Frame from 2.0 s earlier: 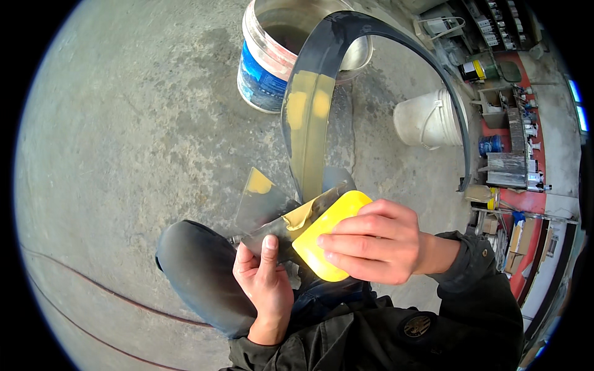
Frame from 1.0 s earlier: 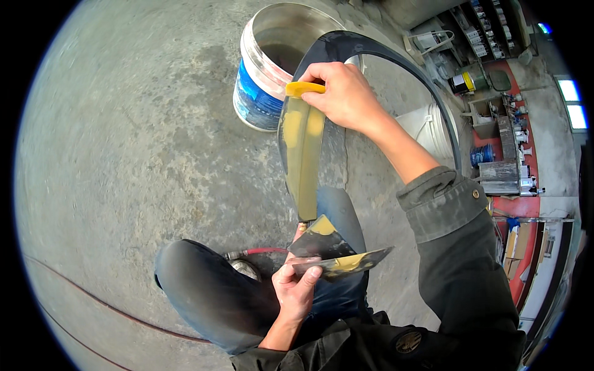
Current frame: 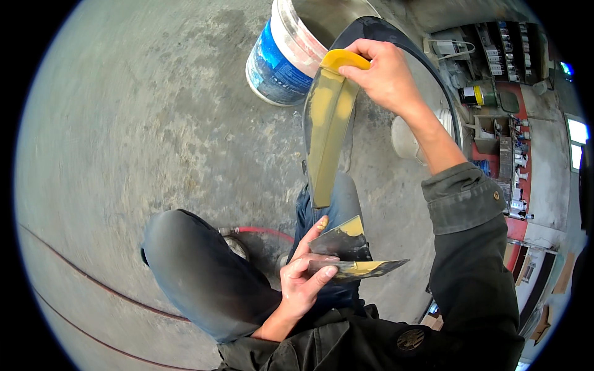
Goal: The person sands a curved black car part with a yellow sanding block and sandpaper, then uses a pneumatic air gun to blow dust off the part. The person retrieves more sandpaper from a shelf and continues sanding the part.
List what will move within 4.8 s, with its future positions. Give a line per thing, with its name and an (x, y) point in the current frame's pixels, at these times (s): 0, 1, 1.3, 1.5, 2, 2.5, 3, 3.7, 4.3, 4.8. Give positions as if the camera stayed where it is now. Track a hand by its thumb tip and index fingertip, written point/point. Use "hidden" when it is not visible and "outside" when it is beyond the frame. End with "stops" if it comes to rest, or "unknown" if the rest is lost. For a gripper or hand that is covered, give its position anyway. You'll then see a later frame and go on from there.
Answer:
yellow plastic spreader: (343, 61) (348, 54) (346, 55) (341, 56) (338, 60) (329, 95) (331, 147) (334, 191) (362, 176) (330, 226)
metal scraper with large putty blob: (357, 269) (359, 263) (358, 265) (360, 267) (365, 270) (364, 272) (363, 273) (365, 273) (360, 272) (340, 290)
metal scraper with putty on corner: (343, 240) (342, 235) (341, 236) (344, 237) (348, 238) (343, 238) (339, 237) (344, 240) (342, 242) (322, 262)
left hand: (336, 271)/(337, 261) (336, 267)/(336, 257) (337, 267)/(337, 258) (337, 268)/(337, 259) (339, 270)/(338, 262) (335, 271)/(332, 262) (330, 271)/(327, 264) (334, 275)/(332, 265) (335, 273)/(333, 266) (314, 290)/(309, 283)
right hand: (346, 67)/(343, 56) (350, 62)/(347, 53) (347, 61)/(345, 52) (345, 63)/(342, 54) (341, 66)/(336, 57) (332, 98)/(327, 89) (335, 150)/(330, 140) (343, 192)/(334, 184) (359, 180)/(359, 169) (342, 228)/(339, 221)

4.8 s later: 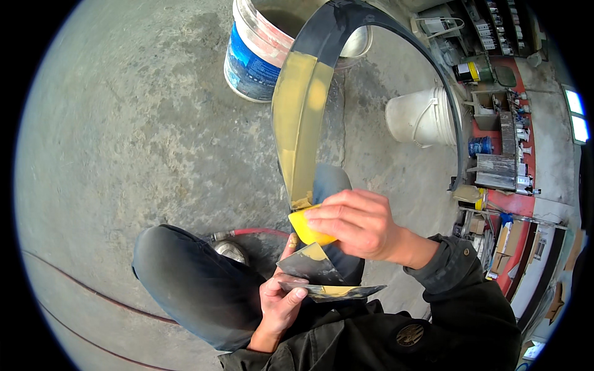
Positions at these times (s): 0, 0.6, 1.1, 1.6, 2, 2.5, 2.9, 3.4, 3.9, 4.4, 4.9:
yellow plastic spreader: (311, 226) (357, 116) (336, 79) (333, 86) (346, 63) (336, 92) (343, 65) (338, 69) (329, 121) (312, 200) (318, 222)
metal scraper with large putty blob: (332, 291) (345, 275) (345, 270) (342, 267) (343, 266) (345, 273) (346, 272) (345, 269) (347, 272) stops
metal scraper with putty on corner: (311, 263) (325, 248) (323, 242) (319, 238) (319, 237) (322, 243) (325, 241) (323, 237) (325, 242) (326, 251) (327, 253)
left hand: (303, 293)/(299, 285) (319, 279)/(314, 270) (317, 274)/(311, 266) (313, 269)/(308, 262) (314, 269)/(309, 262) (313, 271)/(309, 265) (316, 271)/(312, 264) (314, 268)/(311, 262) (317, 271)/(316, 263) (317, 276)/(317, 266) (320, 277)/(318, 267)
right hand: (326, 227)/(320, 220) (353, 123)/(353, 111) (335, 84)/(335, 75) (333, 86)/(333, 76) (344, 71)/(343, 63) (332, 96)/(331, 86) (342, 70)/(341, 63) (338, 73)/(335, 65) (328, 125)/(328, 115) (328, 203)/(319, 191) (331, 218)/(324, 210)

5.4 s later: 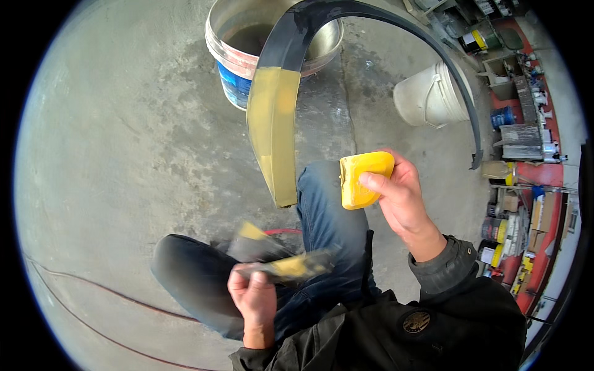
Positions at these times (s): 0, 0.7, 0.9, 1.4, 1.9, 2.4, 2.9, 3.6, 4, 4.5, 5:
yellow plastic spreader: (364, 179) (339, 213) (337, 196) (329, 171) (311, 78) (310, 139) (328, 206) (318, 68) (309, 163) (320, 239) (319, 62)
metal scraper with large putty blob: (290, 267) (261, 262) (253, 268) (235, 275) (222, 287) (225, 282) (260, 254) (218, 269) (217, 267) (256, 270) (217, 269)
metal scraper with putty on corner: (255, 244) (213, 224) (209, 231) (194, 246) (181, 263) (185, 258) (222, 218) (177, 249) (178, 247) (217, 237) (175, 246)
left hand: (258, 275)/(255, 267) (214, 273)/(213, 256) (209, 273)/(208, 258) (200, 284)/(194, 263) (187, 297)/(183, 281) (191, 290)/(187, 273) (222, 260)/(222, 247) (183, 283)/(184, 275) (183, 279)/(184, 270) (216, 272)/(212, 252) (184, 277)/(177, 262)
right hand: (366, 177)/(365, 163) (344, 222)/(330, 207) (336, 192)/(323, 181) (328, 172)/(317, 158) (311, 69)/(305, 67) (306, 139)/(298, 131) (330, 208)/(313, 196) (317, 72)/(317, 63) (308, 172)/(305, 161) (318, 242)/(306, 235) (312, 61)/(315, 53)

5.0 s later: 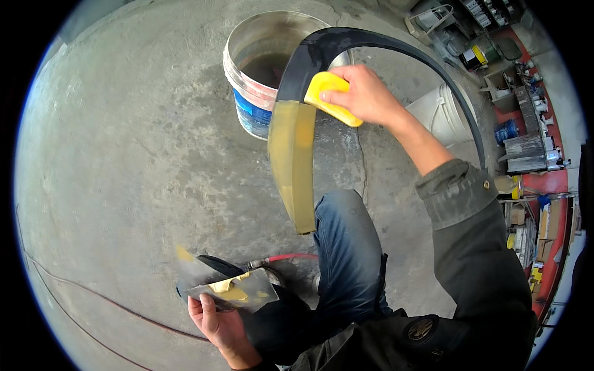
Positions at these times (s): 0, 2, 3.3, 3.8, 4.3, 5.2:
yellow plastic spreader: (331, 96) (312, 195) (343, 269) (352, 258) (359, 268) (531, 315)
metal scraper with large putty blob: (235, 290) (212, 295) hidden hidden (182, 325) hidden
metal scraper with putty on corner: (195, 268) (170, 274) hidden hidden hidden hidden
left hand: (202, 297)/(196, 283) (180, 305)/(175, 289) unknown
right hand: (324, 96)/(327, 88) (314, 207)/(310, 192) (345, 264)/(328, 246) (356, 231)/(325, 221) (364, 260)/(331, 239) (536, 306)/(523, 301)

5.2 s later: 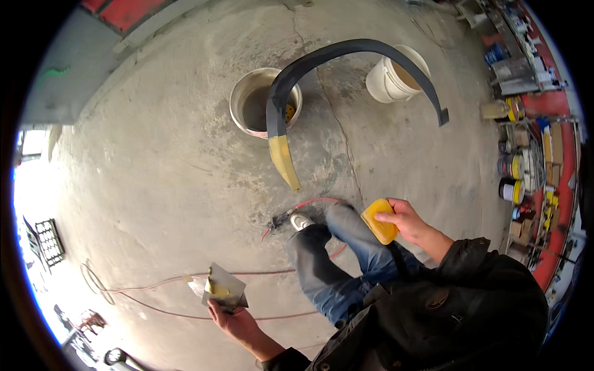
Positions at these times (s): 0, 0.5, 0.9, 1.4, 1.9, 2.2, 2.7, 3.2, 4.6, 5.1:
yellow plastic spreader: (381, 221) (464, 194) (529, 182) (554, 202) (558, 227) (556, 236) (557, 239) (556, 232) hidden hidden
metal scraper with large putty blob: (223, 288) (345, 273) (521, 150) (549, 161) (557, 208) (558, 219) (557, 227) (556, 219) (565, 216) (568, 215)
metal scraper with putty on corner: (198, 285) (419, 200) (518, 132) (552, 150) (559, 205) (560, 216) (559, 225) (558, 215) (563, 206) (562, 202)
left hand: (207, 306)/(206, 292) (324, 294)/(314, 284) (519, 137)/(516, 132) (552, 149)/(550, 149) (560, 202)/(559, 201) (561, 212)/(560, 212) (560, 221)/(558, 221) (559, 214)/(557, 214) (566, 215)/(566, 213) (568, 216)/(568, 216)
right hand: (376, 216)/(373, 212) (466, 186)/(460, 183) (532, 177)/(527, 175) (556, 203)/(554, 201) (559, 227)/(557, 226) (557, 238)/(555, 236) (558, 241)/(557, 240) (557, 233)/(556, 231) (564, 206)/(563, 207) (564, 199)/(561, 194)

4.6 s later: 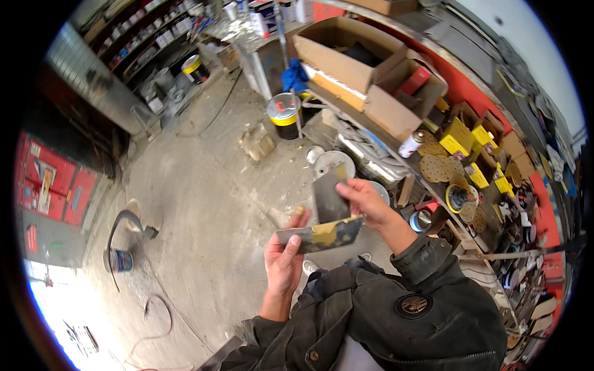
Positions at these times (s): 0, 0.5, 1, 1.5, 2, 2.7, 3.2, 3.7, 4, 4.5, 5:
metal scraper with large putty blob: (322, 236) (240, 248) (259, 230) (258, 221) (258, 228) (266, 226) (255, 247) (230, 230) (220, 237) (233, 237) (225, 245)
metal scraper with putty on corner: (330, 195) (303, 193) (238, 184) (234, 190) (231, 183) (234, 203) (228, 196) (222, 184) (235, 198) (227, 202) (234, 195)
left hand: (297, 238)/(299, 227) (218, 258)/(220, 257) (225, 245)/(228, 242) (230, 241)/(230, 239) (228, 249)/(231, 248) (247, 252)/(245, 247) (230, 260)/(231, 256) (211, 244)/(214, 240) (201, 253)/(200, 247) (215, 249)/(214, 245) (206, 258)/(208, 246)
right hand: (340, 187)/(336, 195) (301, 180)/(281, 182) (230, 175)/(232, 181) (227, 185)/(227, 187) (223, 174)/(223, 180) (223, 196)/(226, 199) (222, 191)/(222, 194) (228, 178)/(222, 184) (238, 190)/(236, 198) (228, 187)/(235, 199) (227, 180)/(233, 196)

